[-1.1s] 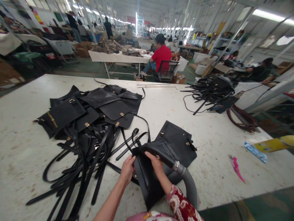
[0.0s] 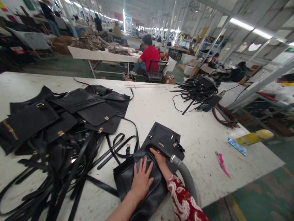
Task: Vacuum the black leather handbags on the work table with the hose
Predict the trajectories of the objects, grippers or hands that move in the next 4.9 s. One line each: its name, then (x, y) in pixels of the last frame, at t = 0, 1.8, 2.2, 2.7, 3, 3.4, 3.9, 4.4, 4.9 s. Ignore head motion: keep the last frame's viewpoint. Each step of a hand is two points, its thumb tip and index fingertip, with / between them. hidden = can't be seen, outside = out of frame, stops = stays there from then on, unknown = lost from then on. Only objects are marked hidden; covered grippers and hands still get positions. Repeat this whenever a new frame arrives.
gray vacuum hose with black nozzle: (175, 160) (210, 205) (227, 220) (220, 209) outside (221, 209) (239, 218) outside (217, 186)
black leather handbag with gold zipper: (140, 183) (146, 182) (143, 181) (142, 173) (142, 173) (139, 176) (151, 175) (151, 160) (147, 169)
left hand: (150, 177)/(153, 163) (154, 152)/(148, 144) (149, 151)/(142, 144) (174, 177)/(175, 164) (171, 172)/(176, 167) (170, 175)/(172, 170) (174, 167)/(174, 162) (135, 145)/(135, 142) (136, 174)/(132, 163)
right hand: (151, 148)/(152, 147) (177, 174)/(180, 167) (186, 183)/(186, 181) (185, 171)/(184, 169) (189, 181)/(189, 178) (181, 175)/(181, 170) (188, 174)/(190, 169) (214, 178)/(216, 175) (180, 157)/(181, 153)

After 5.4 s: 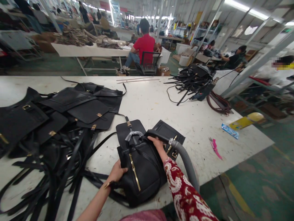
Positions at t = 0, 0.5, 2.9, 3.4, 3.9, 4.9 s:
gray vacuum hose with black nozzle: (172, 142) hidden (206, 188) (200, 180) (194, 172) (158, 141)
black leather handbag with gold zipper: (139, 161) (135, 154) (139, 153) (116, 133) (113, 134) (106, 128)
left hand: (128, 169)/(128, 159) (124, 157)/(124, 151) (130, 151)/(131, 149) (101, 127)/(105, 123) (98, 130)/(103, 125) (117, 149)/(116, 139)

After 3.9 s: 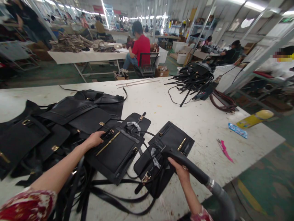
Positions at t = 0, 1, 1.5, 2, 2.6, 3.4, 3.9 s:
gray vacuum hose with black nozzle: (210, 184) (166, 148) (182, 188) (146, 188) (159, 204) (215, 195) (190, 167)
black leather handbag with gold zipper: (119, 147) (118, 144) (117, 148) (116, 146) (119, 143) (122, 129) (122, 129)
black leather handbag with gold zipper: (164, 153) (164, 153) (164, 153) (164, 153) (164, 153) (164, 151) (158, 160)
left hand: (102, 140)/(107, 135) (123, 159)/(122, 148) (120, 161)/(122, 149) (117, 163)/(121, 151) (126, 161)/(123, 146) (167, 164)/(163, 151) (158, 184)/(159, 171)
right hand: (170, 158)/(173, 151) (144, 139)/(146, 137) (142, 165)/(145, 154) (118, 182)/(116, 176) (127, 187)/(125, 179) (181, 168)/(183, 162) (162, 161)/(163, 156)

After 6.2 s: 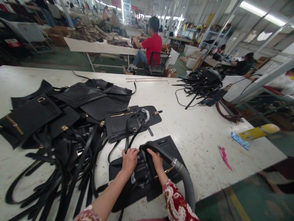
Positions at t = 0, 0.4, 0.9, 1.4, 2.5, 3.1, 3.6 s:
gray vacuum hose with black nozzle: (175, 163) (171, 173) (167, 172) (189, 177) (196, 147) (220, 197) (208, 181)
black leather handbag with gold zipper: (147, 170) (148, 177) (146, 178) (150, 174) (152, 162) (148, 158) (146, 160)
left hand: (136, 154)/(140, 150) (137, 159)/(141, 155) (137, 160)/(140, 158) (142, 158)/(145, 153) (156, 162)/(158, 150) (154, 162)/(154, 147) (149, 159)/(152, 147)
right hand: (149, 149)/(150, 147) (146, 156)/(147, 151) (146, 156)/(146, 151) (163, 150)/(166, 145) (176, 134)/(177, 133) (187, 169)/(189, 163) (178, 160)/(179, 154)

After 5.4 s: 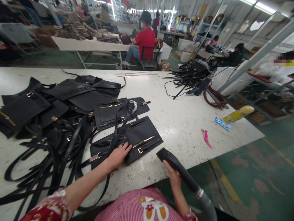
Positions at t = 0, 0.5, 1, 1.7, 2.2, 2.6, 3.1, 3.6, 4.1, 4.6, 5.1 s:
gray vacuum hose with black nozzle: hidden hidden (170, 161) (151, 155) (154, 146) (160, 152) (184, 165) (150, 142) (186, 162) (168, 163) hidden
black leather handbag with gold zipper: (129, 142) (133, 148) (129, 151) (130, 149) (131, 149) (133, 147) (137, 149) (134, 149) (129, 146) stops
left hand: (122, 153)/(133, 145) (124, 148)/(125, 145) (115, 148)/(116, 142) (116, 142)/(118, 141) (118, 143)/(120, 141) (121, 138)/(121, 137) (128, 144)/(127, 140) (127, 145)/(126, 140) (132, 145)/(133, 137) (134, 148)/(136, 139) (130, 149)/(133, 138)

